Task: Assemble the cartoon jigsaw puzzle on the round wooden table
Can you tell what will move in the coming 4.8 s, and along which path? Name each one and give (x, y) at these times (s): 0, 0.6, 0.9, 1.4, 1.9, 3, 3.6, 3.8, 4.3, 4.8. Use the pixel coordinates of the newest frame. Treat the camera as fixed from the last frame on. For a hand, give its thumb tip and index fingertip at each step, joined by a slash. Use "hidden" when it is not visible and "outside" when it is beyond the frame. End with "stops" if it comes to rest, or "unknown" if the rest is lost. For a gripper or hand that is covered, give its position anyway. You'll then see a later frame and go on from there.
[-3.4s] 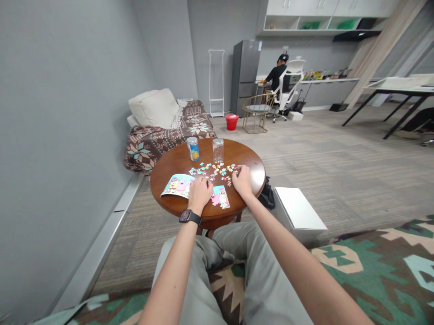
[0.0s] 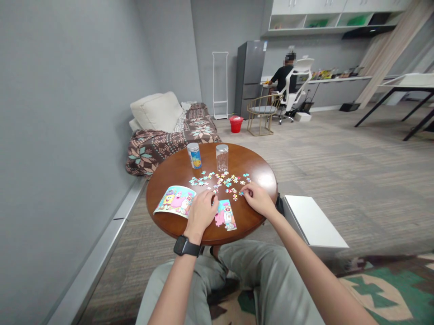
left hand: (215, 197)/(217, 198) (212, 195)/(207, 187) (215, 195)/(208, 186) (217, 196)/(208, 186) (215, 197)/(209, 194) (213, 198)/(211, 196) stops
right hand: (246, 192)/(241, 194) (246, 192)/(241, 193) (246, 191)/(242, 193) (245, 190)/(241, 193) (247, 190)/(243, 191) (248, 190)/(248, 186) (249, 190)/(249, 190) (250, 190)/(249, 189) (250, 192)/(247, 187) (249, 192)/(244, 188)

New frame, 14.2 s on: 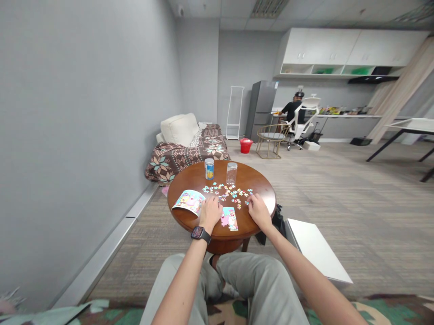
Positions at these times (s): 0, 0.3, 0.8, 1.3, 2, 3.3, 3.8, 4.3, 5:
right hand: (251, 201)/(247, 203) (252, 199)/(248, 198) (257, 208)/(251, 203) (250, 204)/(248, 202) stops

